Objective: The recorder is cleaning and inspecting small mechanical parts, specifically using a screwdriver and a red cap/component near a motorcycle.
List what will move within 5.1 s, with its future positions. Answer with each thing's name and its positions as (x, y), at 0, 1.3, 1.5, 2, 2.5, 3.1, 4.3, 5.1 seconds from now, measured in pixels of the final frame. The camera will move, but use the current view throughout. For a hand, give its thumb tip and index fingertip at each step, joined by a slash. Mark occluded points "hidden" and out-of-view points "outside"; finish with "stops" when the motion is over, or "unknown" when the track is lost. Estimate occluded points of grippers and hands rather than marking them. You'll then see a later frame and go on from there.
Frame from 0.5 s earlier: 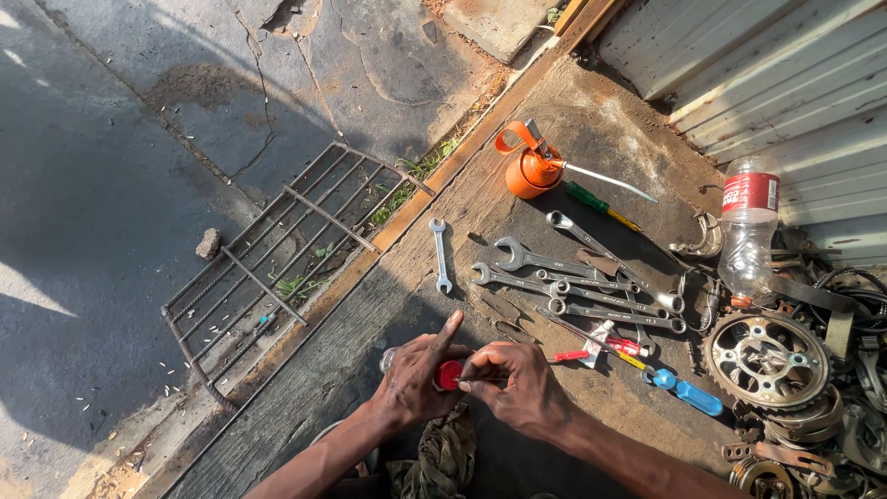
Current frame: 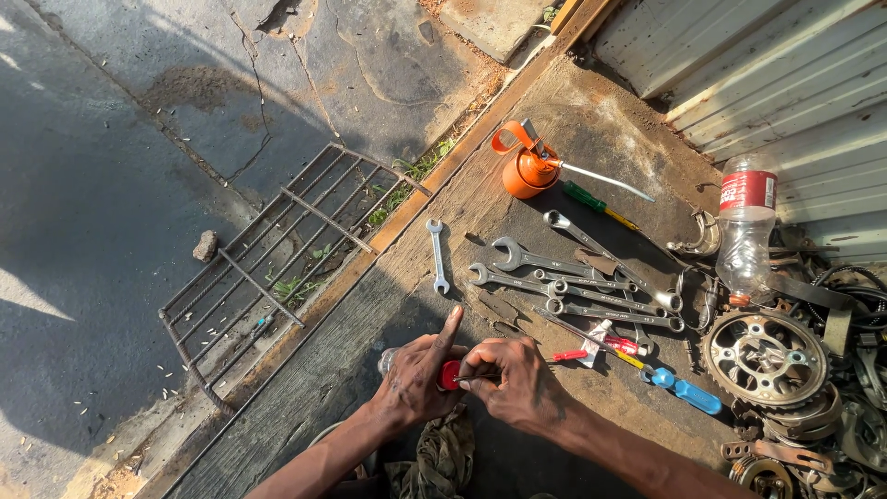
small clear plastic bottle with red cap: (423, 370) (426, 363) (426, 362) (422, 361) (423, 364) (424, 358) (433, 356) (413, 404)
thin metal pin tool: (471, 378) (478, 363) (478, 363) (476, 365) (473, 362) (469, 360) (470, 338) (491, 367)
left hand: (462, 387)/(454, 305) (477, 371)/(485, 302) (476, 368)/(483, 298) (471, 368)/(482, 295) (464, 382)/(478, 298) (462, 366)/(457, 283) (467, 378)/(452, 340) (461, 414)/(455, 364)
right hand: (465, 384)/(469, 378) (476, 368)/(477, 365) (476, 366)/(478, 364) (469, 366)/(474, 352) (478, 381)/(475, 366) (473, 370)/(475, 360) (465, 346)/(456, 334) (482, 373)/(473, 362)

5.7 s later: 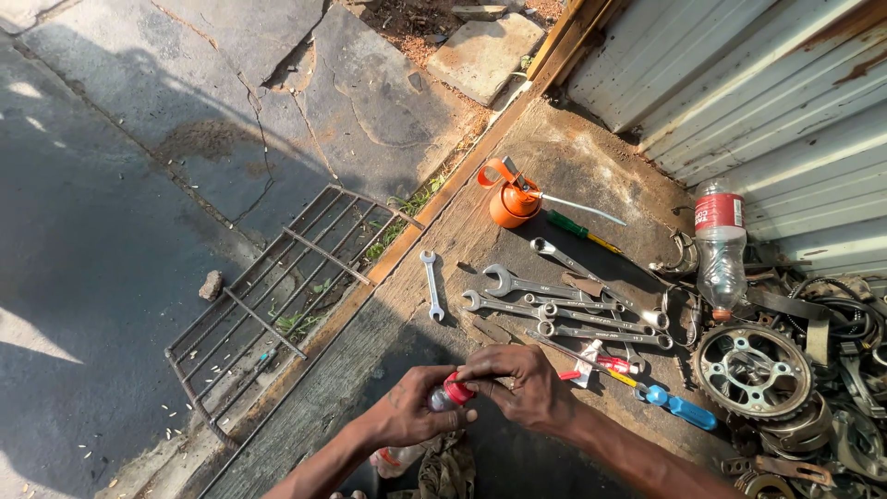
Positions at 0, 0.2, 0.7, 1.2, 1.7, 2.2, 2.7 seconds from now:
small clear plastic bottle with red cap: (419, 424) (421, 420) (419, 422) (418, 415) (414, 415) (419, 406) (419, 400)
thin metal pin tool: (478, 378) (473, 354) (474, 368) hidden hidden hidden hidden
left hand: (475, 419)/(468, 393) (471, 409)/(462, 391) (465, 410)/(448, 372) (454, 412)/(446, 385) (446, 408)/(433, 372) (463, 392)/(459, 364) (453, 424)/(446, 388)
right hand: (469, 386)/(462, 375) (470, 374)/(465, 362) (465, 373)/(456, 361) (455, 372)/(448, 362) (452, 375)/(444, 362) (450, 360)/(445, 353) (624, 265)/(628, 251)

